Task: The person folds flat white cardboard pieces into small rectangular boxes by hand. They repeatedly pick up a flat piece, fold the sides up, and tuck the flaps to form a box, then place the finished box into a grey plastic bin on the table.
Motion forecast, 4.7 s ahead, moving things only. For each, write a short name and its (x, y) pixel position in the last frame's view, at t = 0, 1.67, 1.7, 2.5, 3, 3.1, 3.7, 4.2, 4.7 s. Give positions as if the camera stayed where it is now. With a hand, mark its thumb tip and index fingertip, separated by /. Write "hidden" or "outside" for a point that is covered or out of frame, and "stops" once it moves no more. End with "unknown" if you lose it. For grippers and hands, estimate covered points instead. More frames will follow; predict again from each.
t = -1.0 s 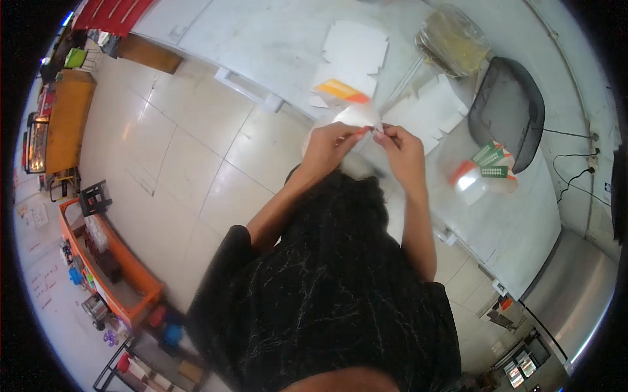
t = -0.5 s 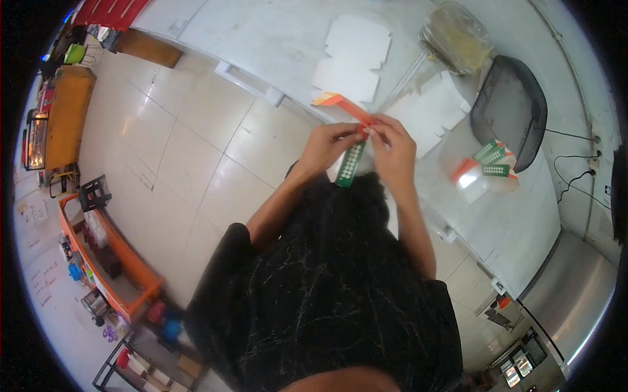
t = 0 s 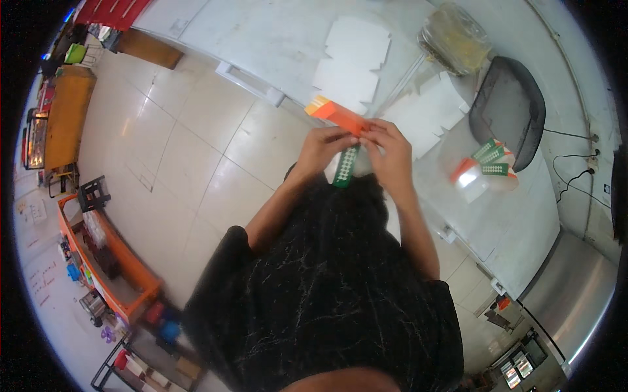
white cardboard box with orange and green sides: (347, 138) (363, 144) (364, 144) (360, 141) (361, 137) (360, 136) (354, 129) (358, 97) (393, 172)
left hand: (353, 140)/(354, 135) (352, 108)/(359, 113) (354, 109)/(360, 114) (368, 114)/(369, 105) (373, 116)/(373, 108) (374, 117)/(374, 109) (371, 120)/(373, 112) (384, 131)/(386, 122) (369, 183)/(367, 187)
right hand: (367, 139)/(366, 134) (385, 114)/(384, 105) (387, 113)/(385, 105) (396, 112)/(395, 103) (396, 113)/(393, 106) (394, 113)/(392, 107) (387, 122)/(388, 116) (427, 141)/(412, 123) (426, 140)/(412, 124)

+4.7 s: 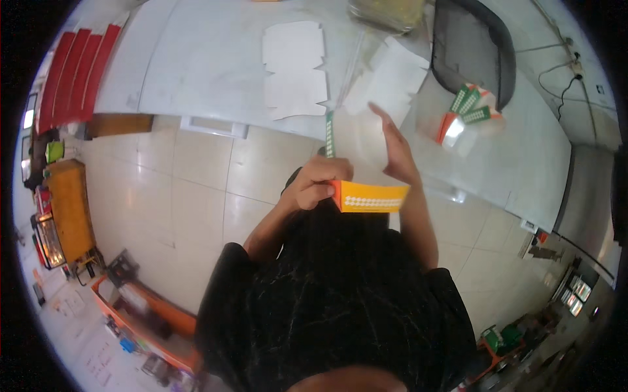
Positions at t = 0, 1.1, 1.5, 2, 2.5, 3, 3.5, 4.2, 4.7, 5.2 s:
white cardboard box with orange and green sides: (363, 165) (472, 182) (502, 186) (486, 164) (495, 157) (490, 127) (472, 118) (469, 118) (472, 125) (472, 125)
left hand: (336, 189)/(339, 191) (451, 144)/(439, 144) (471, 162)/(465, 156) (450, 145)/(445, 142) (455, 140)/(451, 145) (453, 112)/(450, 109) (442, 99)/(436, 95) (440, 110)/(433, 103) (425, 125)/(419, 105) (329, 183)/(324, 174)
right hand: (389, 118)/(370, 107) (462, 161)/(451, 165) (499, 168)/(489, 165) (476, 161)/(468, 156) (479, 158)/(471, 156) (477, 127)/(474, 127) (460, 117)/(460, 121) (462, 154)/(458, 157) (392, 203)/(395, 201) (399, 204)/(401, 200)

